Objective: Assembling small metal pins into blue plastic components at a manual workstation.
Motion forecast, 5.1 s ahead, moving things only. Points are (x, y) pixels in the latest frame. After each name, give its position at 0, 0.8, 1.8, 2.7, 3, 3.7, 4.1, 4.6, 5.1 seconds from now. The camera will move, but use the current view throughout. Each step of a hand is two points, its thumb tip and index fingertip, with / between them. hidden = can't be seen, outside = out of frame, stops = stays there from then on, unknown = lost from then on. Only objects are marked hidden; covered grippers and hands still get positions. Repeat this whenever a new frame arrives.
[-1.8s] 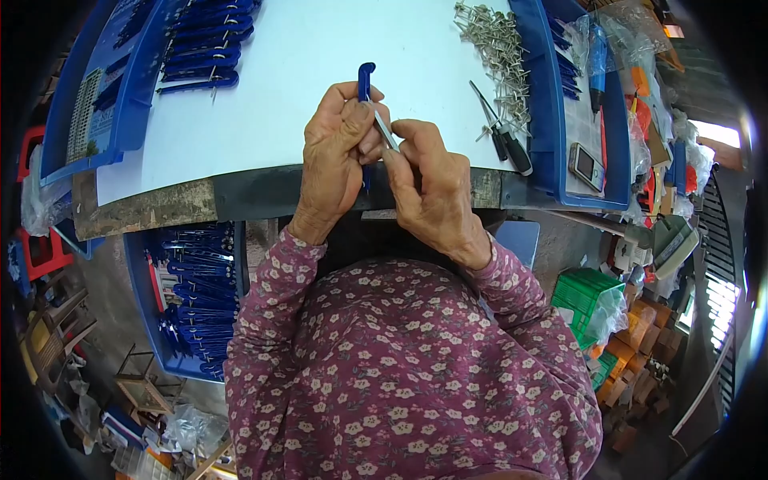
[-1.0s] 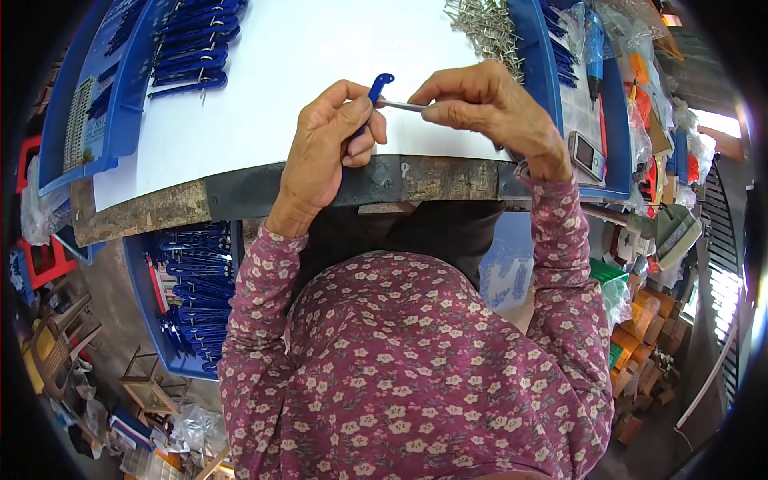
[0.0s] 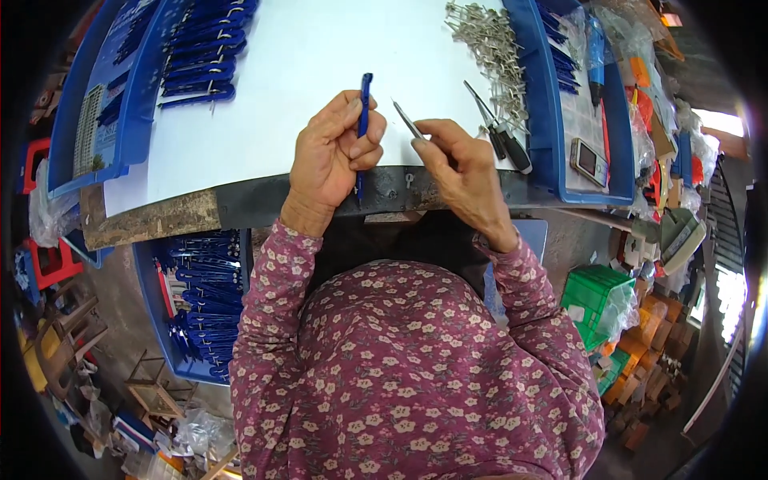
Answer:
blue plastic hooked arm: (364, 120) (354, 121) (381, 129) (392, 137) (394, 142) (410, 138) (409, 142) (404, 146) (400, 142)
slim silver metal tool: (415, 130) (402, 115) stops
small metal pin: hidden hidden (411, 136) (413, 131) (417, 136) (424, 145) (424, 152) (416, 151) (417, 146)
left hand: (348, 101)/(371, 102) (341, 98)/(362, 104) (372, 105)/(389, 110) (390, 115)/(401, 119) (393, 117)/(403, 123) (422, 148)/(414, 142) (420, 152)/(413, 152) (412, 151)/(407, 153) (414, 145)/(408, 147)
right hand: (419, 144)/(418, 131) (473, 134)/(480, 124) (429, 144)/(402, 145) (433, 136)/(413, 148) unknown

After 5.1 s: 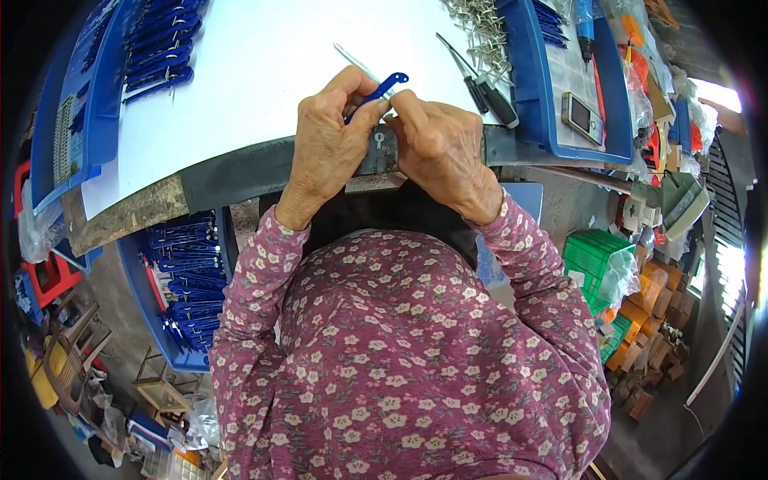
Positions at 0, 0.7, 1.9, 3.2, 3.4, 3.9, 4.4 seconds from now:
small metal pin: (389, 102) (402, 106) (400, 104) (395, 107) (396, 110) (396, 117) (387, 114)
left hand: (385, 100)/(379, 104) (393, 100)/(397, 98) (391, 100)/(397, 97) (389, 106)/(396, 108) (385, 105)/(390, 109) stops
right hand: (401, 120)/(402, 116) (402, 113)/(405, 94) (404, 109)/(403, 117) (405, 107)/(393, 123) (393, 113)/(392, 116) (389, 114)/(378, 128) (389, 119)/(381, 125)

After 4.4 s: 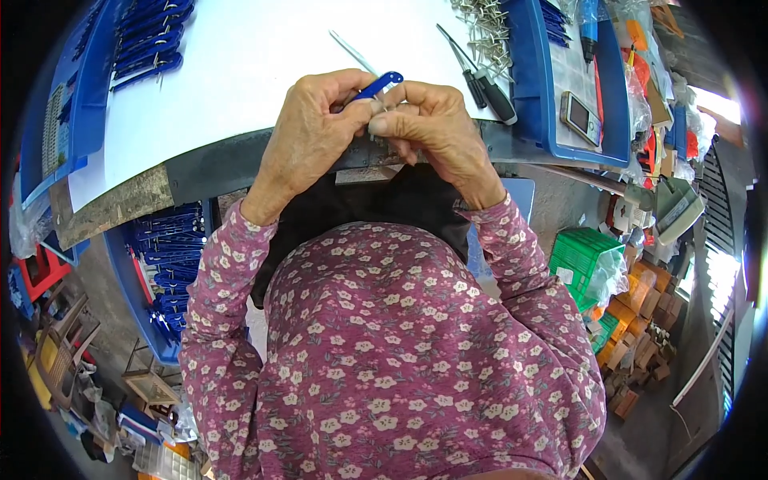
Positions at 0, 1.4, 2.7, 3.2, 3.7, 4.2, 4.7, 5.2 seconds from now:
blue plastic hooked arm: (365, 94) (357, 105) (330, 88) (327, 82) (387, 64) (441, 46) (408, 64) (337, 77)
small metal pin: (382, 106) hidden (364, 97) (356, 91) (408, 76) (465, 61) (460, 64) (379, 65)
blue plastic hooked arm: hidden hidden (590, 45) (534, 34) (534, 42) (592, 36) (504, 83) (412, 95)
left hand: (380, 102)/(383, 99) (361, 112)/(358, 94) (344, 86)/(345, 89) (336, 83)/(355, 80) (392, 64)/(408, 66) (450, 47)/(464, 55) (441, 56)/(456, 59) (378, 69)/(394, 63)
right hand: (383, 111)/(374, 117) (373, 121)/(359, 102) (555, 86)/(541, 86) (533, 39)/(536, 31) (534, 50)/(536, 42) (585, 45)/(591, 35) (505, 53)/(485, 33) (418, 58)/(377, 51)

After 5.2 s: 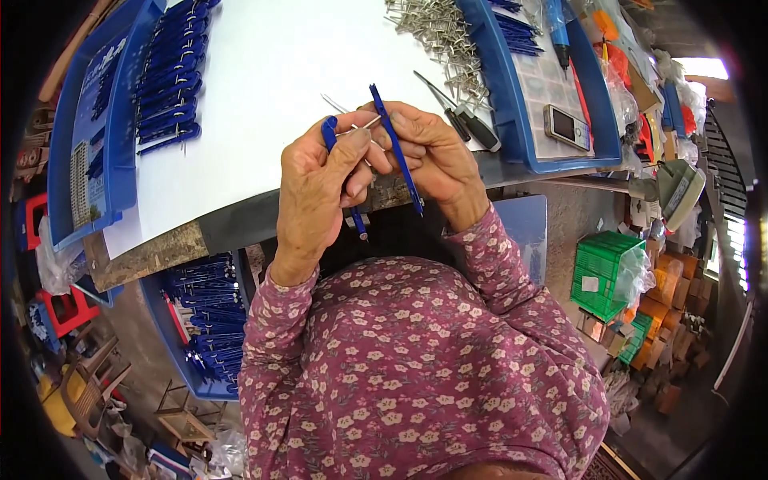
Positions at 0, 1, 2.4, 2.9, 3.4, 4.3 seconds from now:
blue plastic hooked arm: (331, 142) (314, 147) (293, 130) (304, 93) (297, 91) (313, 85)
small metal pin: (364, 126) (343, 129) (323, 113) (330, 82) hidden hidden
blue plastic hooked arm: (396, 146) (371, 150) (356, 94) (361, 99) (362, 96) (396, 120)
left hand: (362, 131)/(377, 121) (341, 134)/(355, 122) (340, 106)/(346, 104) (348, 83)/(340, 84) (346, 72)/(353, 71) (370, 72)/(374, 85)
right hand: (397, 111)/(364, 110) (376, 119)/(359, 113) (362, 107)/(364, 94) (359, 78)/(357, 75) (367, 73)/(355, 60) (413, 80)/(383, 55)

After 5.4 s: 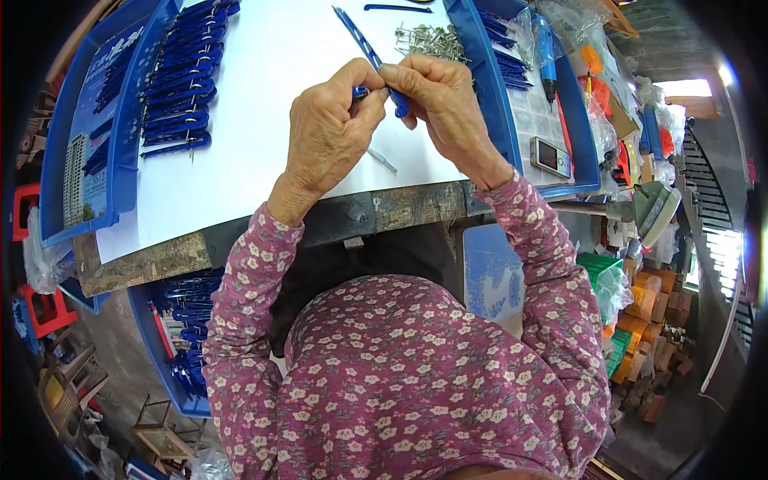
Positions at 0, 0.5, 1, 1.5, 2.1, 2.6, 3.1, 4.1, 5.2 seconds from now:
blue plastic hooked arm: (358, 92) (342, 85) (358, 74) (374, 74) (343, 66) (328, 69) (356, 76) (336, 83) (338, 60)
small metal pin: hidden (350, 92) (375, 75) (367, 70) (359, 64) hidden hidden hidden hidden
blue plastic hooked arm: (371, 56) (379, 58) (409, 76) (419, 106) (395, 98) (378, 106) (421, 117) (412, 79) (392, 96)
left hand: (381, 95)/(376, 99) (378, 86)/(376, 95) (391, 81)/(388, 89) (398, 78)/(395, 80) (383, 66)/(381, 70) (373, 67)/(382, 70) (400, 81)/(398, 95) (393, 79)/(387, 76) (384, 64)/(390, 64)
right hand: (387, 70)/(384, 94) (403, 98)/(384, 84) (419, 88)/(407, 77) (412, 59)/(403, 85) (398, 63)/(385, 63) (402, 87)/(403, 44) (424, 92)/(410, 65) (401, 55)/(404, 94) (413, 84)/(417, 52)

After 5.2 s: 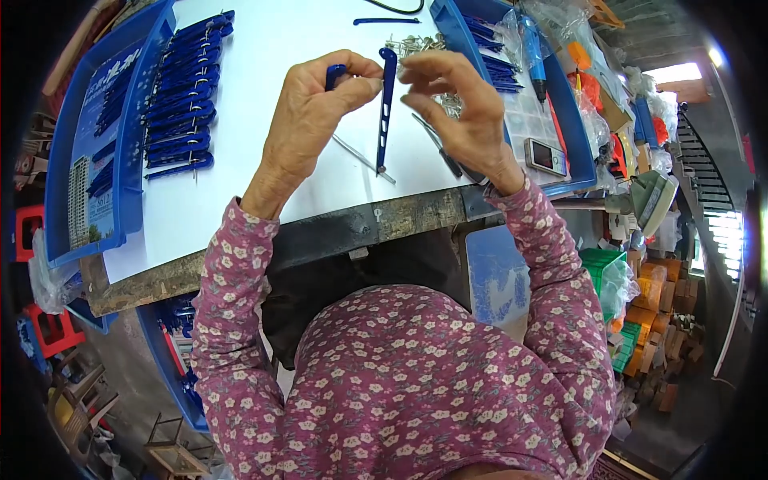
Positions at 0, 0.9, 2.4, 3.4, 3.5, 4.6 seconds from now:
blue plastic hooked arm: (331, 79) (362, 84) (322, 94) (282, 142) (277, 141) (327, 165)
slim silver metal tool: (360, 156) (360, 156) (360, 156) (360, 156) (360, 156) (406, 138)
blue plastic hooked arm: (385, 110) (408, 57) (379, 114) (321, 122) (315, 120) (330, 134)
left hand: (375, 80)/(381, 80) (389, 91)/(383, 94) (367, 85)/(372, 87) (302, 91)/(318, 96) (297, 91)/(314, 95) (320, 108)/(342, 109)
right hand: (405, 98)/(406, 66) (407, 84)/(399, 90) (380, 111)/(374, 113) (362, 130)/(344, 133) (369, 131)/(354, 133) (396, 127)/(400, 149)

